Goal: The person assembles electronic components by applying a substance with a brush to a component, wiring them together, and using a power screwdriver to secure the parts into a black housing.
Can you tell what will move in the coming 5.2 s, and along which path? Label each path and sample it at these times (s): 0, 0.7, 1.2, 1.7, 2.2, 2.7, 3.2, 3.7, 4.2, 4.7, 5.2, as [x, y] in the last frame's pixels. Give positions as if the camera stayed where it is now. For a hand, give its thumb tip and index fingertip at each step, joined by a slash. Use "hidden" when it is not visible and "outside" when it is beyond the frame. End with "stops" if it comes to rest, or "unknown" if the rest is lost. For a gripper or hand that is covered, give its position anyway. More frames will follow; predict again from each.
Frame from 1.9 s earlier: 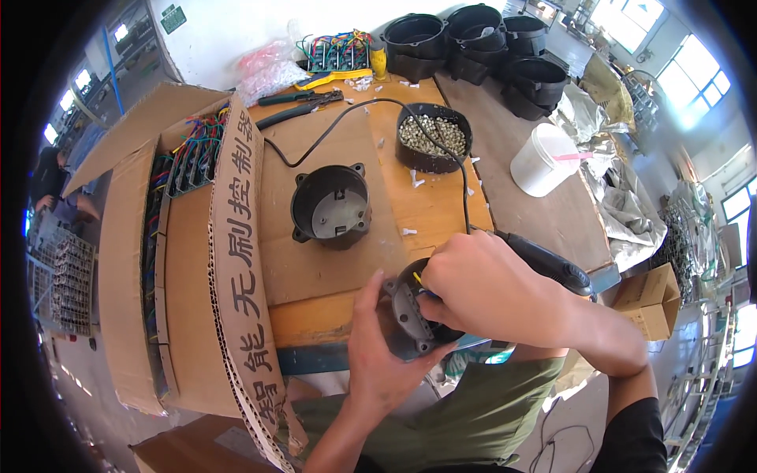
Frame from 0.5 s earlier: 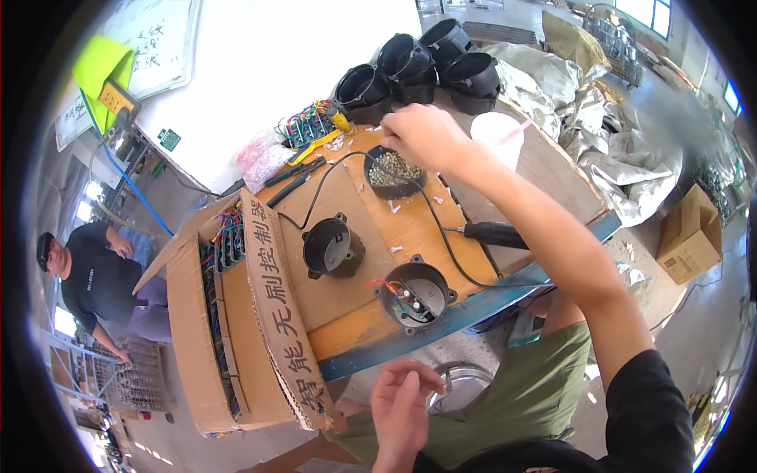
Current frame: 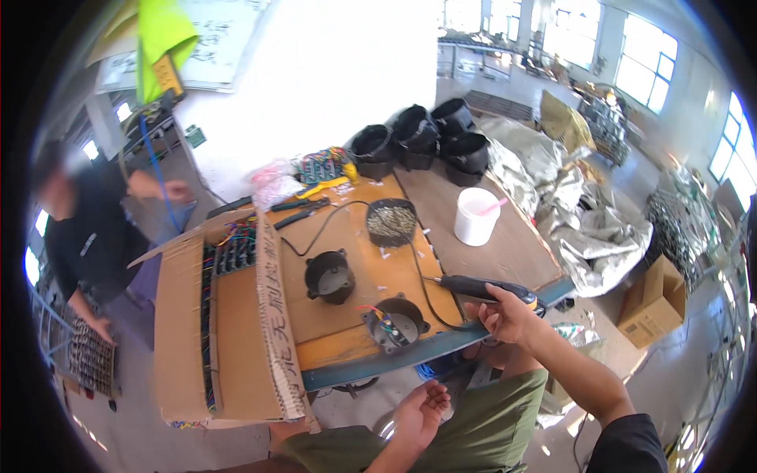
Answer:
black and orange power screwdriver: [487, 291] [491, 264] [504, 319] [482, 356] [476, 344] [455, 320] [463, 323] [421, 274] [353, 257] [336, 256] [328, 266]
small metal screw: hidden hidden hidden hidden hidden hidden [410, 360] [382, 310] hidden hidden hidden
left hand: [423, 388]/[435, 383] [415, 397]/[425, 394] [394, 384]/[404, 390] [405, 387]/[415, 392] [398, 385]/[403, 385] [391, 365]/[395, 366] [404, 366]/[410, 368] [420, 354]/[379, 338] [426, 349]/[397, 329] [423, 347]/[394, 326] [423, 346]/[398, 334]
right hand: [490, 282]/[475, 299] [494, 247]/[476, 260] [530, 282]/[518, 271] [505, 375]/[495, 323] [523, 333]/[511, 309] [523, 298]/[512, 277] [527, 294]/[528, 276] [458, 255]/[450, 227] [373, 272]/[372, 249] [358, 289]/[352, 268] [355, 303]/[346, 287]

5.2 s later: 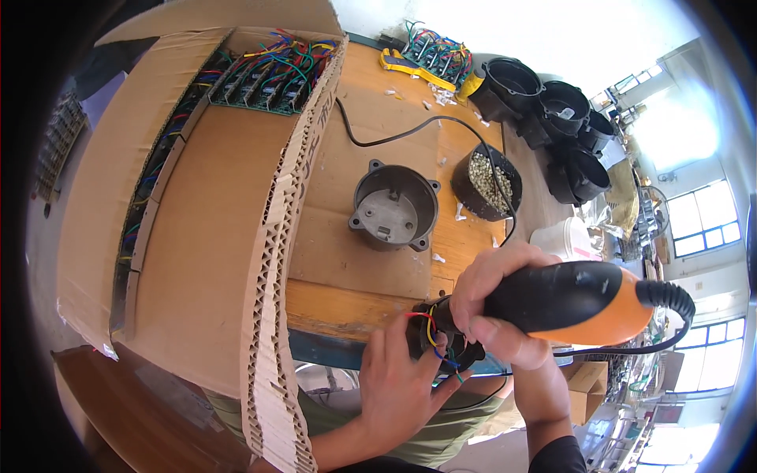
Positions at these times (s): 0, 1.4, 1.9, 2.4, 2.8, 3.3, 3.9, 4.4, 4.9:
black and orange power screwdriver: [554, 303] [636, 366] [570, 401] [573, 403] [570, 419] [579, 396] [578, 354] [566, 377] [552, 374]
small metal screw: hidden hidden hidden [430, 404] [432, 416] [464, 412] hidden hidden hidden
left hand: [460, 371]/[438, 340] [441, 382]/[425, 350] [400, 406]/[412, 394] [416, 401]/[421, 402] [419, 413]/[429, 408] [437, 418]/[442, 408] [455, 377]/[406, 303] [446, 371]/[396, 307] [444, 361]/[397, 308]
right hand: [472, 325]/[476, 293] [604, 375]/[627, 321] [568, 426]/[586, 392] [595, 417]/[602, 388] [601, 427]/[604, 401] [621, 407]/[628, 377] [520, 370]/[537, 334] [480, 382]/[499, 358] [475, 377]/[489, 348]

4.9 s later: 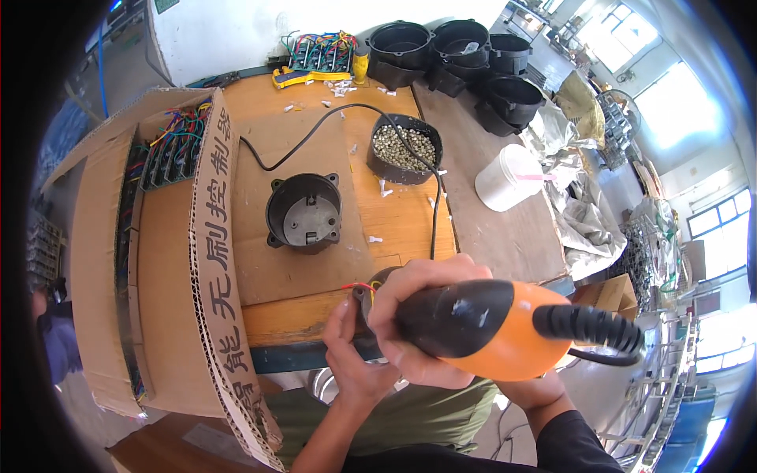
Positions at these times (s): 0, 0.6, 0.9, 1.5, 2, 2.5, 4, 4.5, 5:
round black housing: [381, 315] [380, 314] [382, 313] [380, 314] [397, 313] [397, 313] outside hidden hidden
black and orange power screwdriver: [479, 325] [482, 306] [486, 329] [472, 326] [513, 269] [481, 232] hidden [496, 206] [505, 240]
left hand: [414, 334]/[342, 299] [418, 338]/[349, 303] [415, 342]/[347, 309] [411, 333]/[353, 312] [423, 337]/[369, 301] [424, 333]/[361, 296] outside outside unknown
right hand: [389, 347]/[383, 315] [395, 333]/[390, 307] [395, 347]/[394, 325] [399, 356]/[386, 335] [443, 297]/[451, 234] [412, 256]/[412, 212] unknown

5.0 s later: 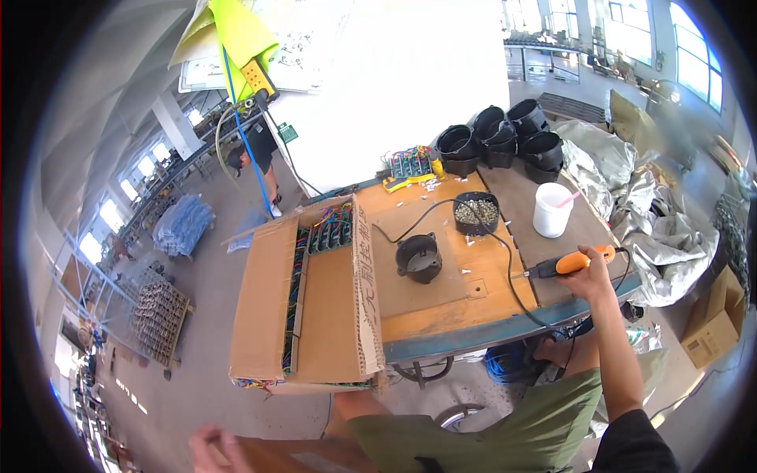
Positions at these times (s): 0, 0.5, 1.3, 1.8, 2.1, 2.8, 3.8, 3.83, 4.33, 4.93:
black and orange power screwdriver: [570, 264] [560, 281] stops
circuit board with colored wires: hidden hidden [293, 275] [465, 332] [497, 327] [481, 325] [460, 347] [465, 338] [494, 318] [474, 316]
left hand: [233, 444]/[213, 436] [335, 235]/[333, 234] [274, 248]/[296, 249] [439, 314]/[450, 295] [483, 304]/[499, 296] [465, 287]/[485, 293] [480, 317]/[488, 303] [482, 315]/[487, 301] [490, 308]/[498, 295] [450, 297]/[475, 290]
right hand: [576, 247]/[564, 253] [587, 302]/[572, 301] [444, 342]/[441, 317] [490, 357]/[490, 341] [502, 353]/[505, 350] [505, 334]/[502, 327] [461, 349]/[473, 309] [470, 341]/[479, 308] [563, 202]/[583, 190] [580, 186]/[579, 190]

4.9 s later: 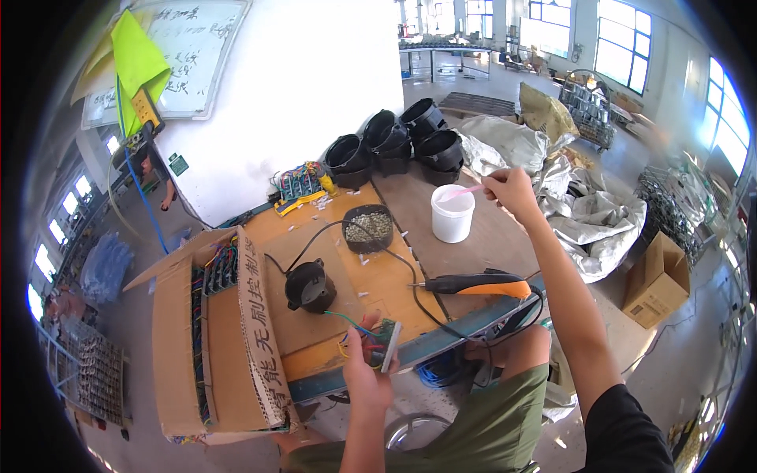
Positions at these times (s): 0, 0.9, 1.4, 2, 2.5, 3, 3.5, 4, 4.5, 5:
circuit board with colored wires: [381, 344] [388, 315] [376, 341] [364, 355] [353, 355] [356, 355] [368, 349] [371, 343] [351, 350] [352, 356]
pink plastic spoon: [465, 192] [469, 235] [413, 331] [402, 335] [394, 368] [393, 322] [475, 185] [475, 192] stops
left hand: [350, 328]/[377, 316] [375, 310]/[389, 303] [358, 335]/[371, 317] [345, 345]/[353, 322] [335, 347]/[350, 320] [342, 346]/[352, 329] [354, 341]/[374, 322] [352, 327]/[368, 313] [329, 337]/[340, 326] [341, 337]/[357, 338]
right hand: [487, 181]/[487, 184] [498, 233]/[491, 238] [447, 322]/[442, 318] [435, 326]/[429, 321] [425, 359]/[421, 357] [428, 317]/[424, 313] [496, 180]/[497, 178] [569, 367]/[571, 368] [528, 380]/[531, 378] [509, 386]/[520, 384]

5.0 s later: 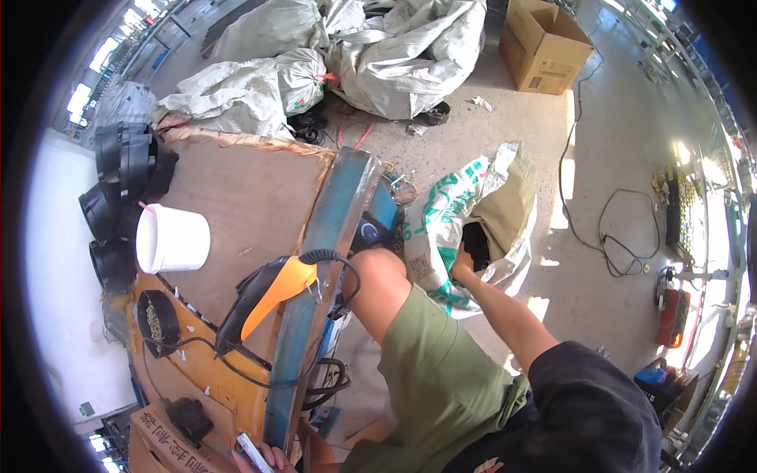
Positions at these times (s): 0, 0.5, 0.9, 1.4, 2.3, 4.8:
circuit board with colored wires: [253, 454] [266, 447] [243, 433] [240, 375] [271, 397] [254, 372]
round black housing: hidden [526, 223] [236, 438] [237, 458] [251, 419] [253, 370]
left hand: [231, 451]/[240, 436] [249, 463]/[250, 451] outside/[212, 467] [217, 453]/[205, 443] [276, 428]/[227, 430] unknown
right hand: [454, 256]/[464, 243] [548, 206]/[539, 201] [304, 433]/[273, 441] [244, 435]/[217, 441] [227, 430]/[216, 429] [156, 291]/[156, 277]

